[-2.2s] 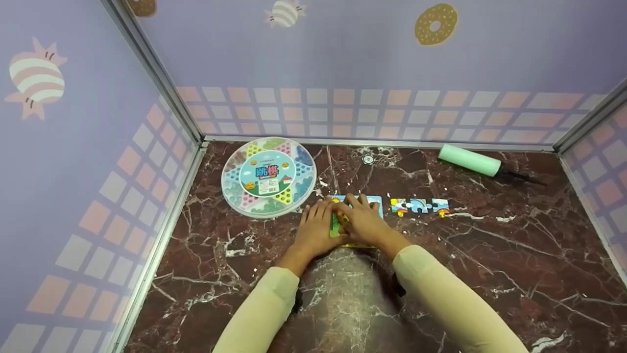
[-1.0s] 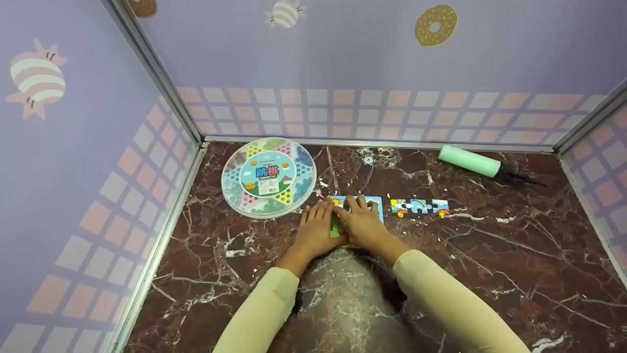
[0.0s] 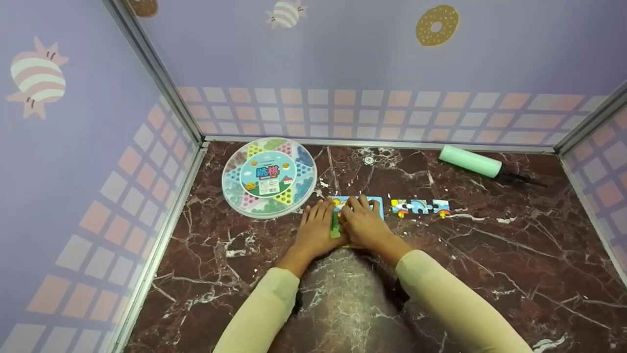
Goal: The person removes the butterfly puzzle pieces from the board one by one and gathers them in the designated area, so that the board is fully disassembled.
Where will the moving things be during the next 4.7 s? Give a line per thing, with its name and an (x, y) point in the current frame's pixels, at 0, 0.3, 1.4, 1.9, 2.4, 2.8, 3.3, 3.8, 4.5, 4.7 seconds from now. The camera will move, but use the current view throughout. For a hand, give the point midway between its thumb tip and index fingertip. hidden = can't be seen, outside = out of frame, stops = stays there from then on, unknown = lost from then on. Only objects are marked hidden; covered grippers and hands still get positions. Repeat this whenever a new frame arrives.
green and yellow left-wing puzzle piece: (336, 221) (336, 220) (339, 218) (346, 217) (359, 216) (371, 216) (386, 218) (395, 220) stops
right hand: (339, 218) (338, 222) (342, 217) (347, 216) (359, 214) (369, 214) (382, 215) (393, 218) (398, 221) (397, 222)

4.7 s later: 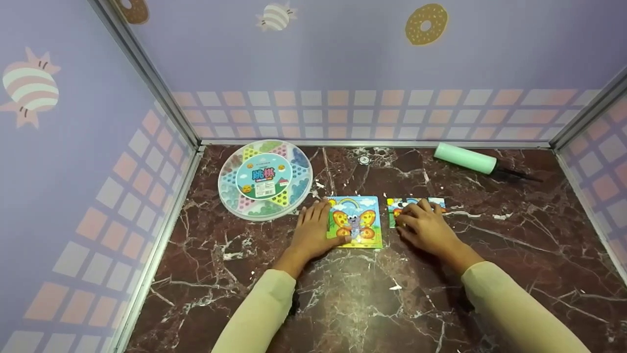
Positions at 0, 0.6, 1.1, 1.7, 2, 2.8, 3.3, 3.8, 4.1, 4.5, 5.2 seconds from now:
right hand: (393, 221) (393, 221) (394, 222) (393, 222) (393, 222) (394, 221) (392, 221) (384, 219) (373, 219) (358, 225) (348, 218)

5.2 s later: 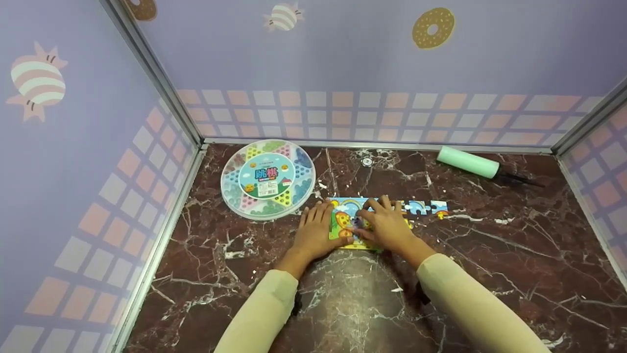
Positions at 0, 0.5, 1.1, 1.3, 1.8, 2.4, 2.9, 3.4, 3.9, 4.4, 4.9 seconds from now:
purple butterfly-face puzzle piece: (356, 223) (356, 222) (354, 222) (354, 222) (354, 222) (353, 223) (354, 224) (356, 226) (359, 226) (367, 225) (388, 226)
right hand: (351, 219) (345, 216) (343, 216) (343, 217) (342, 218) (343, 220) (345, 224) (344, 222) (347, 220) (359, 219) (378, 221)

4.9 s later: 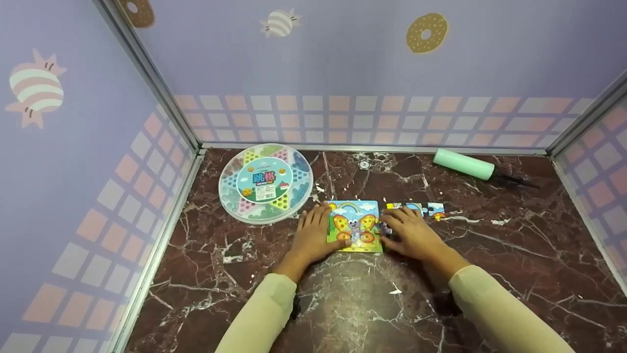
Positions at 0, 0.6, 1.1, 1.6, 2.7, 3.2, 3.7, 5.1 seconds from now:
purple butterfly-face puzzle piece: (385, 228) (409, 230) (419, 229) stops
right hand: (376, 224) (398, 225) (414, 229) (413, 232) (412, 232) (412, 232) (404, 227) (366, 224)

